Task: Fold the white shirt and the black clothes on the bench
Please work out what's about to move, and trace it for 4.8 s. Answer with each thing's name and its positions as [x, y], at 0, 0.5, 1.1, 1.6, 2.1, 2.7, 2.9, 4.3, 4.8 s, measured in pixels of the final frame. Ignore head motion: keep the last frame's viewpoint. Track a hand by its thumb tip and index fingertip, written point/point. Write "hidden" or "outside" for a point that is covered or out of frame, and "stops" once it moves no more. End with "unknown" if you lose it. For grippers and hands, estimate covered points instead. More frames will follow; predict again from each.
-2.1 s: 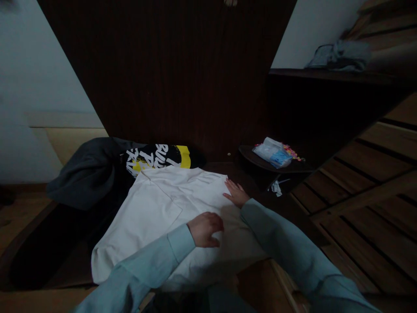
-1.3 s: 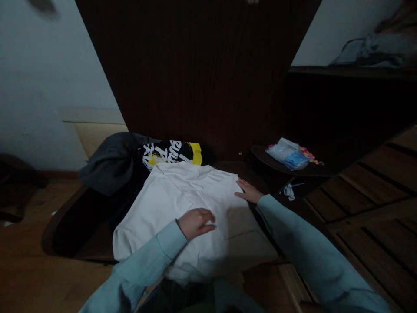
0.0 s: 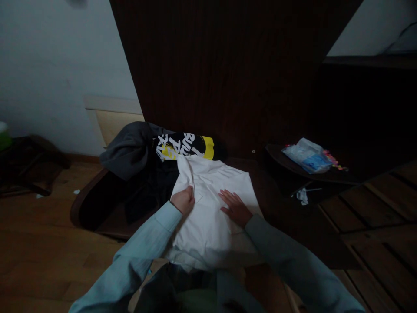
white shirt: [210, 207] [204, 213] [203, 216] [207, 213] [210, 212] [221, 213] [221, 213] [218, 214] [224, 218]
left hand: [192, 199]/[191, 191] [176, 218]/[175, 210] [182, 239]/[183, 234] [205, 248]/[210, 246] [201, 211]/[204, 200] [209, 224]/[206, 201] [212, 212]/[207, 202] [223, 184]/[224, 182] [229, 169]/[232, 166]
right hand: [221, 208]/[218, 196] [191, 175]/[189, 165] [193, 167]/[192, 162] [196, 176]/[196, 168] [198, 167]/[196, 159] [236, 165]/[236, 162] [247, 171]/[249, 169] [243, 230]/[251, 230] [262, 256]/[256, 246]

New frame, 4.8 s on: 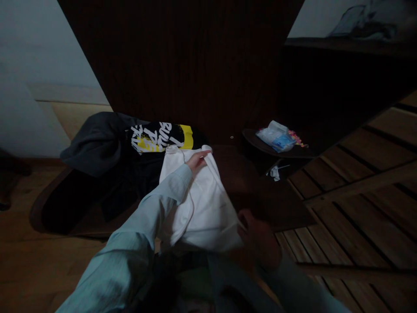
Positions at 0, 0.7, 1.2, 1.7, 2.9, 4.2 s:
white shirt: [203, 200] [195, 197] [192, 200] [190, 192] [189, 193] [188, 190]
left hand: [208, 156]/[211, 153] [201, 173]/[203, 167] [204, 192]/[207, 193] [199, 213]/[192, 205] [197, 205]/[188, 215] [201, 213]/[200, 194]
right hand: [238, 226]/[233, 220] [208, 163]/[207, 165] [197, 155]/[201, 156] [195, 157]/[196, 158] [192, 151]/[192, 153] [172, 156]/[175, 153]

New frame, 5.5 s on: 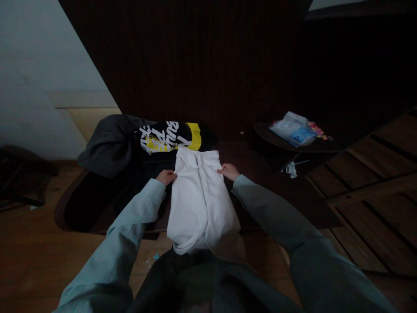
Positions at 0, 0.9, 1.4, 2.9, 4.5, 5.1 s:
white shirt: [203, 198] [202, 200] [201, 200] [201, 199] [201, 200] [211, 182]
left hand: [176, 175]/[175, 179] [198, 234]/[198, 229] [176, 208]/[170, 211] [209, 219]/[202, 221] [185, 175]/[180, 177] [188, 131]/[189, 127]
right hand: [218, 171]/[222, 172] [198, 184]/[201, 184] [199, 197]/[204, 196] [201, 170]/[204, 173] [211, 174]/[218, 177] [221, 131]/[221, 132]

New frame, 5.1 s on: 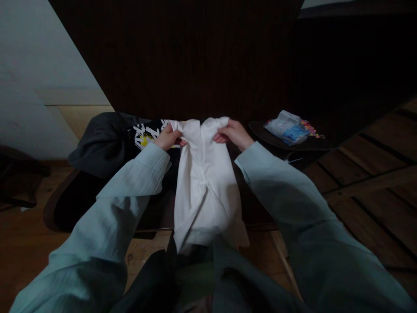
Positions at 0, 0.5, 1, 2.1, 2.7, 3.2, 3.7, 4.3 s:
left hand: [182, 129]/[183, 125] [182, 152]/[183, 140] [191, 189]/[192, 180] [198, 213]/[196, 211] [188, 240]/[191, 217] [193, 236]/[190, 214] [187, 246]/[187, 234] [221, 220]/[221, 212]
right hand: [215, 129]/[215, 130] [210, 138]/[211, 137] [216, 178]/[214, 170] [219, 187]/[219, 189] [208, 215]/[213, 215] [207, 206]/[209, 208] [219, 209]/[224, 213] [221, 192]/[226, 193]

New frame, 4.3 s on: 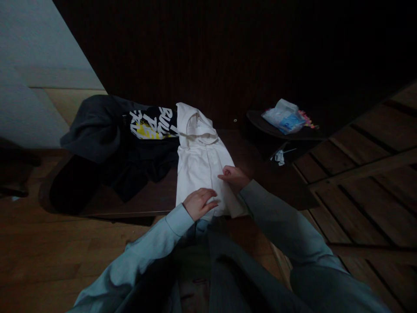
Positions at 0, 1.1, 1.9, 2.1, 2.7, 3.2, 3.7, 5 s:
left hand: [217, 202]/[217, 196] [212, 193]/[215, 193] [215, 194]/[214, 180] [215, 194]/[214, 180] [208, 184]/[209, 175] [179, 157]/[179, 160] [180, 159]/[178, 161] [210, 201]/[210, 181]
right hand: [217, 178]/[222, 179] [252, 213]/[242, 210] [207, 149]/[203, 147] [207, 149]/[205, 144] [198, 153]/[199, 144] [206, 146]/[202, 146] [206, 149]/[202, 147] [201, 152]/[202, 145]

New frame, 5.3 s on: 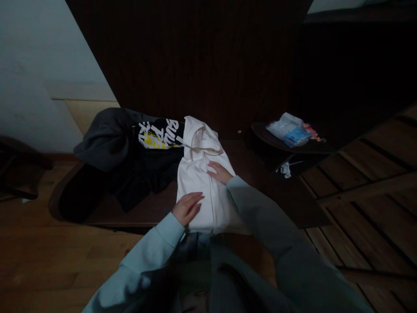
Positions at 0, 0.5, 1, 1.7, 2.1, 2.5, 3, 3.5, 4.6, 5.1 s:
white shirt: [206, 177] [206, 177] [209, 188] [209, 177] stops
left hand: [197, 205]/[203, 198] [174, 226]/[184, 217] [182, 243]/[193, 233] [187, 170]/[186, 169] [186, 169]/[186, 163] [203, 171]/[205, 169] [206, 172]/[204, 171] [206, 172]/[205, 171] [209, 170]/[208, 170] [205, 170]/[208, 166]
right hand: [209, 172]/[208, 165] [251, 224]/[239, 211] [257, 244]/[241, 228] [236, 175]/[239, 177] [237, 172]/[237, 170] [216, 172]/[212, 170] [213, 174]/[214, 171] [211, 172]/[211, 172] [213, 170]/[213, 171] [213, 169]/[211, 169]

